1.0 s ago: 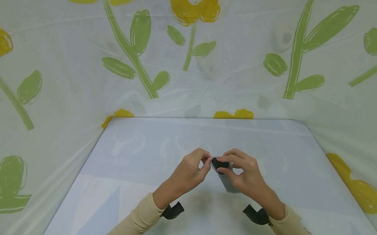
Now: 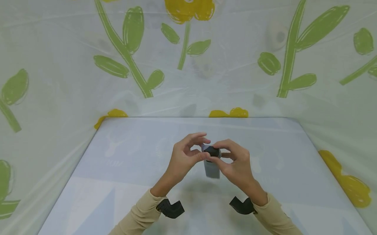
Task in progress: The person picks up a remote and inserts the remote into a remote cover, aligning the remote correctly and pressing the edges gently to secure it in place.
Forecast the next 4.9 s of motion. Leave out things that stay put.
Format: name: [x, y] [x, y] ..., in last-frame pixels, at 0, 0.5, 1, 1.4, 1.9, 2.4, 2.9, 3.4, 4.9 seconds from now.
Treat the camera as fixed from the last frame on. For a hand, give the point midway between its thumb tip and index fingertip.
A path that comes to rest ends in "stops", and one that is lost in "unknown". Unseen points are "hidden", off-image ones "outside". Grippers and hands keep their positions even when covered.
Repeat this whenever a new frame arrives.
black remote control: [211, 159] [208, 162] [205, 165] [206, 164] [207, 167] [205, 158] [206, 157] [209, 167] [208, 161]
translucent remote cover: [211, 163] [210, 166] [206, 167] [205, 167] [209, 169] [205, 159] [207, 154] [209, 166] [208, 160]
left hand: [209, 148] [204, 152] [200, 158] [206, 160] [205, 162] [207, 158] [206, 162] [208, 169] [205, 162]
right hand: [210, 155] [206, 156] [208, 165] [213, 167] [216, 167] [216, 161] [216, 159] [214, 168] [217, 169]

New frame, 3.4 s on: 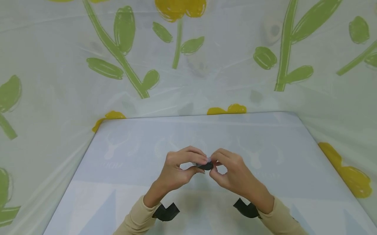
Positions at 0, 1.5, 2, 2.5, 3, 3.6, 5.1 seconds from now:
black remote control: [206, 166] [205, 160] [204, 162] [205, 165] [202, 162] [203, 158] [218, 157]
translucent remote cover: [206, 164] [205, 159] [203, 164] [205, 167] [202, 163] [204, 160] [218, 157]
left hand: [204, 169] [202, 161] [205, 157] [205, 148] [191, 138] [190, 141] [206, 165]
right hand: [211, 166] [214, 167] [213, 164] [211, 159] [205, 170] [212, 175] [232, 140]

